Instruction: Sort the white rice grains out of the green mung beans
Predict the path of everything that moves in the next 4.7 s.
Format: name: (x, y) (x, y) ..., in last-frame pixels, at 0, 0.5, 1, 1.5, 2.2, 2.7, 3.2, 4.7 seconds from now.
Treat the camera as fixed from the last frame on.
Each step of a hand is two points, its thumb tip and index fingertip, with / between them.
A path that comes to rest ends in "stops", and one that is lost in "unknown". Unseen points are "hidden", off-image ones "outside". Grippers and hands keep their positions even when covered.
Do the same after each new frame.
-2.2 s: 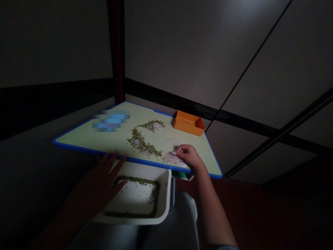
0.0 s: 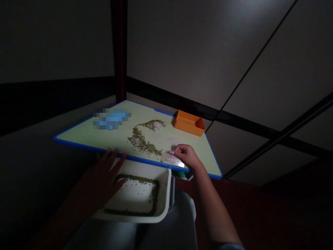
transparent pink protractor: (173, 159) (172, 160) (169, 161) (168, 158) (170, 146) (159, 157) (162, 161) (189, 154)
right hand: (171, 153)/(176, 156) (171, 154)/(175, 156) (167, 155)/(172, 157) (167, 153)/(171, 156) (178, 142)/(180, 148) (162, 163)/(158, 163) (160, 168)/(156, 167) (193, 160)/(192, 154)

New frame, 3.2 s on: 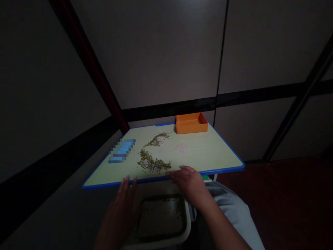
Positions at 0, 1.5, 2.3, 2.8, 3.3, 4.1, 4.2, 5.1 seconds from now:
transparent pink protractor: (173, 173) (196, 156) (218, 142) (210, 143) (199, 147) (227, 173) stops
right hand: (173, 181)/(169, 181) (203, 161)/(200, 155) (231, 152)/(227, 144) (222, 155)/(219, 142) (224, 158)/(211, 144) (229, 155)/(227, 161) (229, 155)/(227, 161) (229, 155)/(224, 162)

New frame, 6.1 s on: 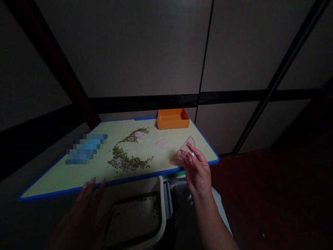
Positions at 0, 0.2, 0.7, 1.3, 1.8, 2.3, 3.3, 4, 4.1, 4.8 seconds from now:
transparent pink protractor: (183, 151) (181, 147) (181, 145) (181, 147) (181, 147) (180, 147) (178, 148) (187, 154) (187, 154) (183, 154)
right hand: (191, 155)/(191, 148) (192, 155)/(191, 144) (191, 155)/(190, 141) (186, 157)/(190, 142) (182, 158)/(188, 143) (182, 158)/(187, 142) (180, 160)/(187, 145) (190, 153)/(183, 162) (189, 154)/(182, 162) (185, 155)/(181, 159)

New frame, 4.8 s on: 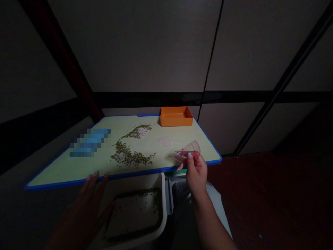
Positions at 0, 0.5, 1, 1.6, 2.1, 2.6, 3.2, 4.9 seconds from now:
transparent pink protractor: (186, 151) (184, 152) (179, 150) (181, 149) (165, 155) (157, 164) (161, 158) (161, 146)
left hand: (111, 203)/(106, 178) (110, 202)/(107, 178) (111, 202)/(106, 178) (111, 202)/(107, 178) (112, 202)/(107, 179) (112, 200)/(108, 178) (114, 202)/(108, 178) (119, 201)/(110, 180)
right hand: (188, 153)/(183, 157) (186, 154)/(184, 153) (177, 160)/(181, 149) (179, 159)/(179, 148) (176, 163)/(165, 154) (162, 171)/(151, 166) (167, 166)/(157, 160) (170, 151)/(161, 145)

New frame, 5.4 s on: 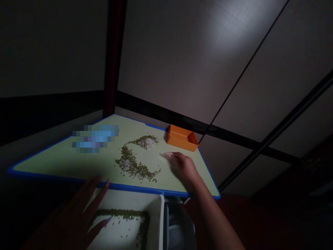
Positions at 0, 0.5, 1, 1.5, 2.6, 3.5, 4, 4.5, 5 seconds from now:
transparent pink protractor: (167, 156) (162, 147) (161, 157) (165, 153) (172, 160) (174, 150) (175, 148) (168, 151) (168, 152)
right hand: (175, 160)/(171, 155) (169, 146)/(165, 144) (163, 157)/(160, 156) (169, 152)/(167, 150) (174, 158)/(175, 157) (176, 150)/(178, 151) (177, 148)/(179, 149) (170, 150)/(170, 152) (169, 151)/(169, 154)

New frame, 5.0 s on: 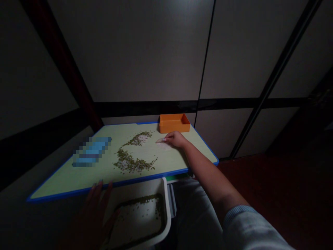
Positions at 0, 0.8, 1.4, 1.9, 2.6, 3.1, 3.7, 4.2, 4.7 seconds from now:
transparent pink protractor: (162, 141) (167, 134) (171, 138) (168, 139) (170, 139) (167, 139) (166, 136) (163, 141) (163, 140)
right hand: (161, 140)/(165, 142) (170, 132)/(172, 136) (172, 137)/(175, 140) (168, 138)/(172, 141) (171, 135)/(174, 138) (168, 137)/(172, 140) (169, 135)/(172, 138) (165, 140)/(167, 140) (166, 139)/(167, 139)

